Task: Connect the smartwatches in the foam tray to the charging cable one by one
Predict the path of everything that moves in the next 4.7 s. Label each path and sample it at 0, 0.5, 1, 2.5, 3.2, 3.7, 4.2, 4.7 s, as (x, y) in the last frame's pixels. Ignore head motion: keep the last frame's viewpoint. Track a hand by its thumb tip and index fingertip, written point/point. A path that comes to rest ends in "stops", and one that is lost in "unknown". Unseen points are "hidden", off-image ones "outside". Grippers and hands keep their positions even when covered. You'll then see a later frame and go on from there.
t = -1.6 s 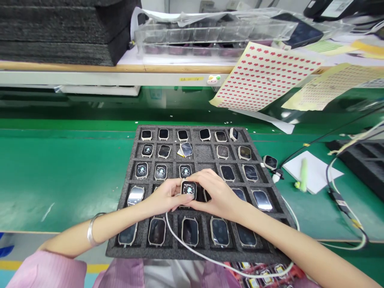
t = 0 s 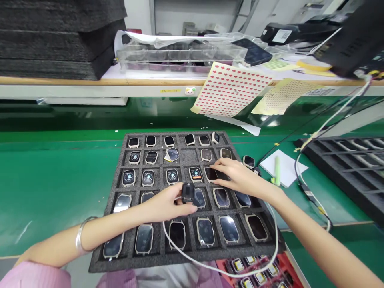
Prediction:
white charging cable with black dock: (188, 192) (186, 189) (183, 193) (182, 190) (184, 188) (184, 188) (180, 189) (180, 190)
silver square smartwatch: (212, 174) (195, 189) (187, 190) (185, 188) (195, 168) stops
silver square smartwatch: (230, 171) (230, 171) (230, 171) (230, 171) (230, 171) (214, 167) (186, 187) (183, 186)
left hand: (197, 208)/(196, 198) (201, 211)/(197, 194) (195, 197)/(190, 197) (194, 193)/(192, 192) (194, 201)/(194, 186) (193, 203)/(191, 193) (192, 201)/(191, 192) (192, 190)/(189, 192)
right hand: (214, 179)/(210, 169) (199, 194)/(197, 181) (187, 199)/(186, 186) (191, 197)/(188, 171) (201, 174)/(197, 162) (209, 173)/(211, 163) (183, 194)/(182, 182) (178, 196)/(180, 182)

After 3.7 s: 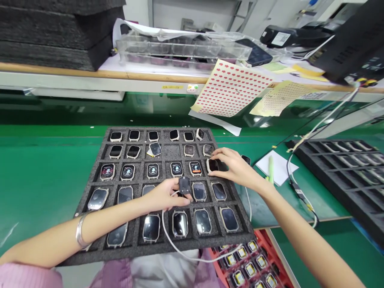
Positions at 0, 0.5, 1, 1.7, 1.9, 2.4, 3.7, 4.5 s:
white charging cable with black dock: (184, 186) (180, 188) (180, 188) (181, 191) (181, 191) (181, 190) (186, 188) (180, 193)
silver square smartwatch: (213, 166) (185, 185) (183, 185) (184, 187) (183, 187) (184, 187) (216, 165) (216, 165)
silver square smartwatch: (219, 191) (219, 191) (219, 191) (219, 191) (219, 191) (219, 191) (220, 190) (183, 191)
left hand: (194, 202)/(190, 192) (193, 200)/(191, 190) (193, 189)/(189, 191) (193, 192)/(188, 191) (192, 193)/(190, 189) (191, 192)/(191, 186) (194, 208)/(193, 195) (194, 199)/(190, 195)
right hand: (209, 172)/(210, 162) (183, 192)/(182, 180) (178, 195)/(180, 181) (180, 199)/(181, 181) (181, 199)/(181, 181) (182, 197)/(181, 180) (221, 197)/(215, 185) (189, 200)/(182, 184)

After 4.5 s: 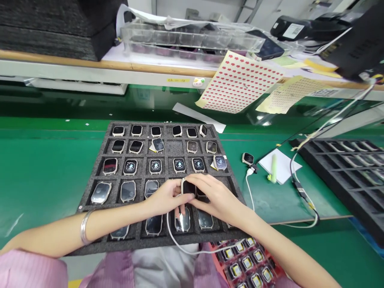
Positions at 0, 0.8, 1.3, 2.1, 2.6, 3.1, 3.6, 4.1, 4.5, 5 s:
white charging cable with black dock: (184, 190) (185, 194) (186, 193) (191, 190) (186, 192) (187, 194) (188, 195) (187, 195) (188, 195) (167, 209)
silver square smartwatch: (188, 188) (190, 192) (198, 192) (215, 189) (226, 187) stops
silver square smartwatch: hidden hidden hidden (202, 187) (192, 191) (189, 191) (191, 193) (190, 193) (191, 193) (203, 187)
left hand: (197, 196)/(193, 192) (199, 198)/(193, 196) (202, 206)/(199, 192) (198, 211)/(196, 198) (201, 204)/(196, 197) (202, 197)/(194, 199) (201, 200)/(196, 201) (199, 201)/(195, 198) (200, 201)/(196, 199) (170, 250)/(173, 210)
right hand: (192, 196)/(185, 181) (190, 200)/(186, 184) (197, 200)/(195, 183) (202, 194)/(200, 182) (194, 200)/(189, 186) (213, 193)/(207, 184) (218, 191)/(218, 189) (192, 201)/(189, 183) (193, 201)/(189, 185) (204, 191)/(199, 176)

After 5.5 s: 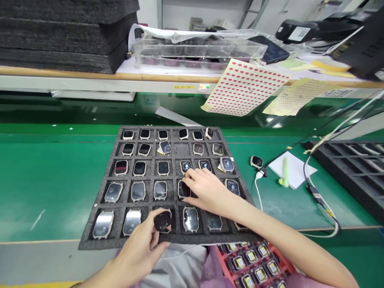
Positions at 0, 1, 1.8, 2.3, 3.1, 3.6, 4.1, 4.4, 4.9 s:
white charging cable with black dock: (162, 222) (170, 204) (170, 207) (170, 200) (149, 195) (149, 206) stops
silver square smartwatch: (209, 184) (208, 175) stops
silver square smartwatch: (184, 189) (172, 200) (171, 203) (180, 191) (179, 183) (179, 179) stops
silver square smartwatch: (160, 190) (160, 190) (160, 190) (160, 190) (160, 181) (139, 205) stops
left hand: (164, 240)/(165, 212) (181, 203)/(180, 203) (179, 206)/(181, 203) (183, 218)/(182, 199) (158, 208)/(158, 197) (163, 223)/(163, 192) (156, 200)/(159, 201) (156, 202)/(159, 202) (156, 202)/(157, 206)
right hand: (185, 197)/(186, 185) (176, 208)/(169, 196) (175, 211)/(168, 195) (182, 196)/(178, 182) (166, 185)/(163, 173) (153, 212)/(146, 194) (152, 207)/(145, 191) (150, 211)/(143, 193) (175, 183)/(173, 179)

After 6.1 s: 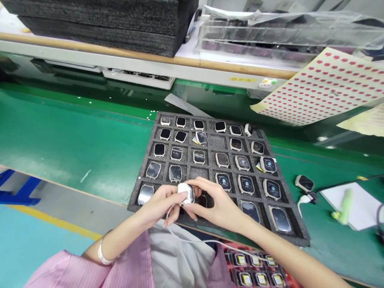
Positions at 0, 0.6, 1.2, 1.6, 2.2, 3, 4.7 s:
white charging cable with black dock: (182, 199) (182, 206) (187, 204) (187, 201) (185, 201) (182, 200) (188, 215)
silver square smartwatch: (186, 194) (184, 203) (190, 201) (195, 193) (193, 195) (188, 196) (195, 212)
left hand: (188, 192)/(186, 206) (187, 205)/(188, 211) (195, 206)/(194, 205) (195, 206)/(192, 208) (194, 203)/(190, 207) (195, 201)/(191, 203) (198, 220)/(189, 206)
right hand: (186, 203)/(183, 188) (193, 204)/(186, 192) (191, 212)/(185, 186) (193, 204)/(191, 186) (192, 205)/(188, 186) (190, 202)/(185, 189) (190, 233)/(188, 200)

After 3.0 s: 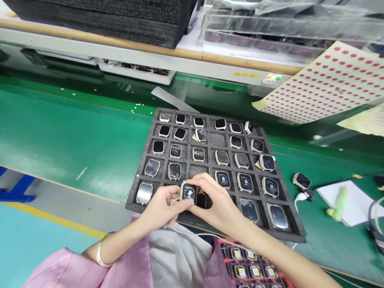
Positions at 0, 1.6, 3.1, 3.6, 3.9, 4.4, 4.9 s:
white charging cable with black dock: (182, 198) (188, 213) hidden (187, 207) (189, 207) (187, 217) (186, 210)
silver square smartwatch: (188, 194) (190, 207) (189, 206) (193, 203) (194, 203) (191, 213) (194, 207)
left hand: (195, 199)/(191, 200) (199, 218)/(189, 203) unknown
right hand: (190, 200)/(185, 186) (190, 231)/(188, 198) (191, 224)/(180, 195) (193, 217)/(188, 189) (198, 215)/(189, 190) (199, 215)/(186, 198) (197, 228)/(189, 192)

